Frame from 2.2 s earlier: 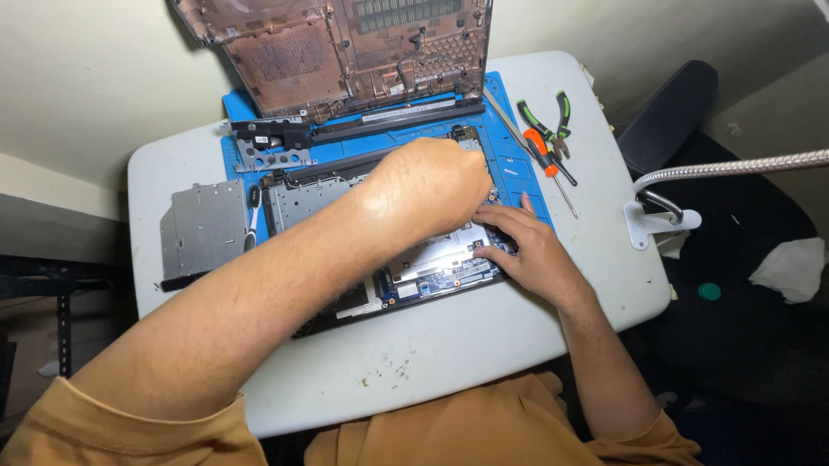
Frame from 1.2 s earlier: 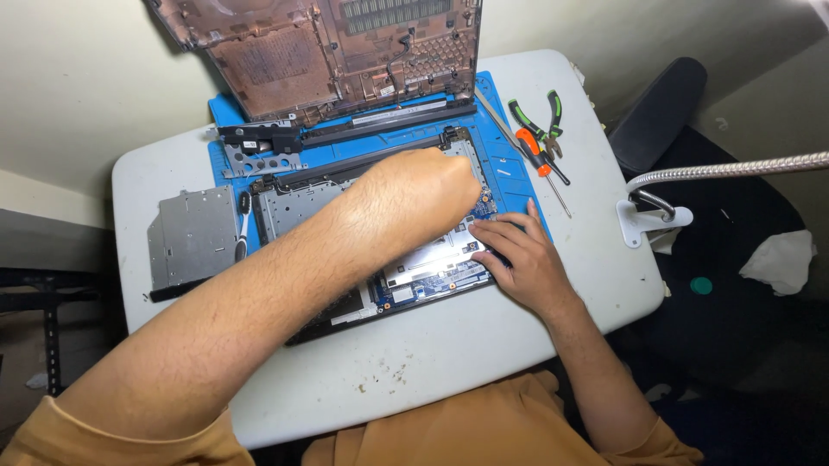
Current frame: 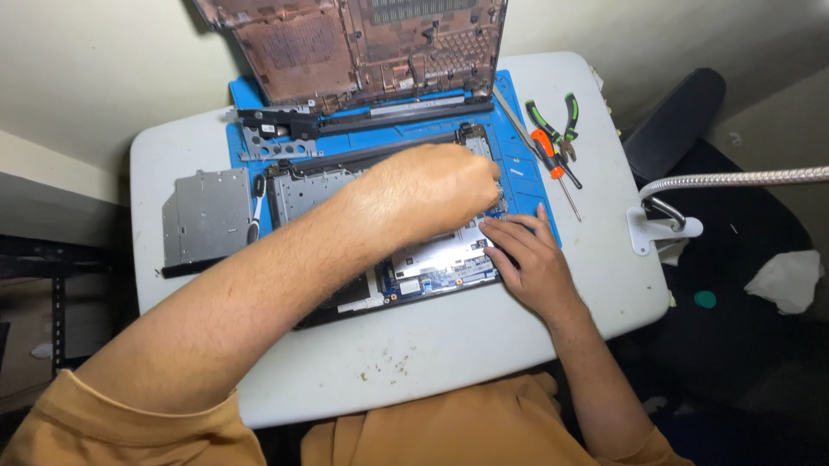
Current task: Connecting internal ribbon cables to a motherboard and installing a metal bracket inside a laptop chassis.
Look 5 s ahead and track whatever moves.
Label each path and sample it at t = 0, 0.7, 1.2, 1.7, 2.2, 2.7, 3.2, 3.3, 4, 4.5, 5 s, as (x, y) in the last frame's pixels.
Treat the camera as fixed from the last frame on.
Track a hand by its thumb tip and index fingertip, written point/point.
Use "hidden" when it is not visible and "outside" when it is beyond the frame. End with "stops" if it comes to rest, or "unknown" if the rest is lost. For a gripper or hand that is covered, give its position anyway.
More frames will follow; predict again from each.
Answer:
thin black-handled pry tool: hidden hidden hidden (225, 202) (219, 292) (221, 291) (218, 296) (217, 295) (271, 260) stops
black internal cable with connector: hidden hidden hidden (434, 180) (434, 180) (434, 180) (434, 180) (434, 180) (434, 180) (439, 177) (462, 169)
left hand: (478, 191)/(467, 206) (472, 195)/(456, 208) (486, 190)/(471, 204) (270, 241)/(278, 246) (275, 325)/(271, 315) (262, 329)/(262, 310) (274, 314)/(261, 313) (272, 314)/(264, 313) (313, 299)/(302, 301) (390, 245)/(384, 238) (455, 177)/(459, 158)
right hand: (483, 247)/(481, 228) (484, 247)/(480, 227) (484, 246)/(481, 227) (485, 248)/(481, 228) (479, 215)/(473, 199) (478, 214)/(471, 202) (479, 211)/(471, 197) (478, 210)/(470, 197) (458, 187)/(460, 177) (456, 176)/(459, 174) (465, 172)/(473, 156)

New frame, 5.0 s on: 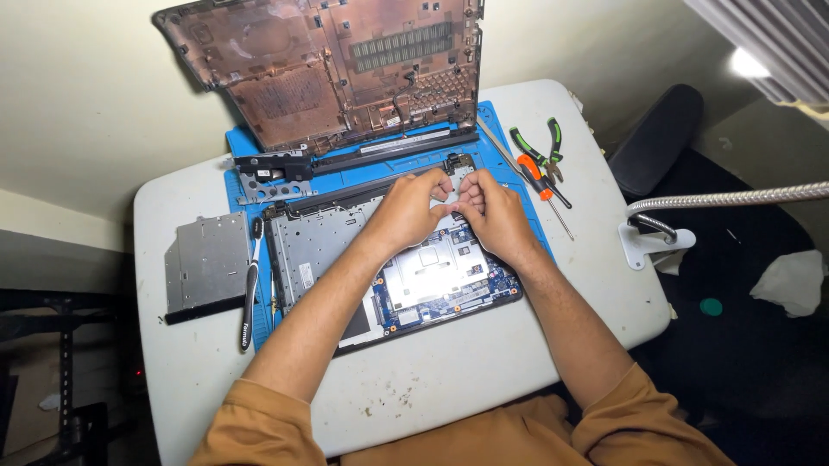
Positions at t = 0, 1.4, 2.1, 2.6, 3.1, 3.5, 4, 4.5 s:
black internal cable with connector: (452, 203) (455, 203) (452, 212) (455, 214) stops
left hand: (446, 212)/(448, 193) (447, 203)/(454, 196) (452, 213)/(458, 212) (451, 218)/(456, 219) stops
right hand: (456, 205)/(462, 190) (454, 230)/(457, 226) (465, 216)/(459, 207) (465, 221)/(459, 209) (468, 225)/(462, 209) stops

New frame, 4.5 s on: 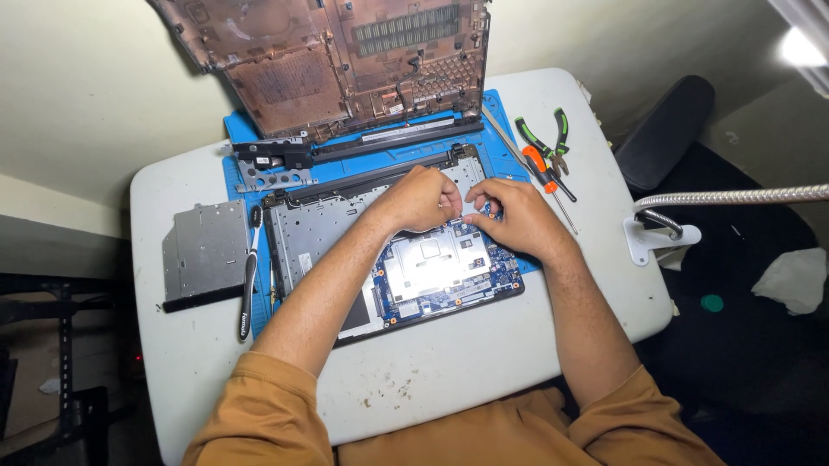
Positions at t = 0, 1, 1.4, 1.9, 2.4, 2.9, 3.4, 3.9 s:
black internal cable with connector: (460, 211) (435, 208) stops
left hand: (453, 215)/(459, 216) (420, 215)/(423, 205) (415, 210)/(414, 211) (414, 208)/(414, 199) (419, 196)/(420, 184) (399, 188)/(401, 180) (370, 246)/(373, 229) (353, 294)/(352, 294)
right hand: (473, 220)/(468, 199) (454, 218)/(449, 208) (442, 216)/(436, 199) (444, 206)/(442, 202) (455, 203)/(453, 194) (449, 208)/(449, 198) (450, 209)/(451, 195) (488, 163)/(452, 138)

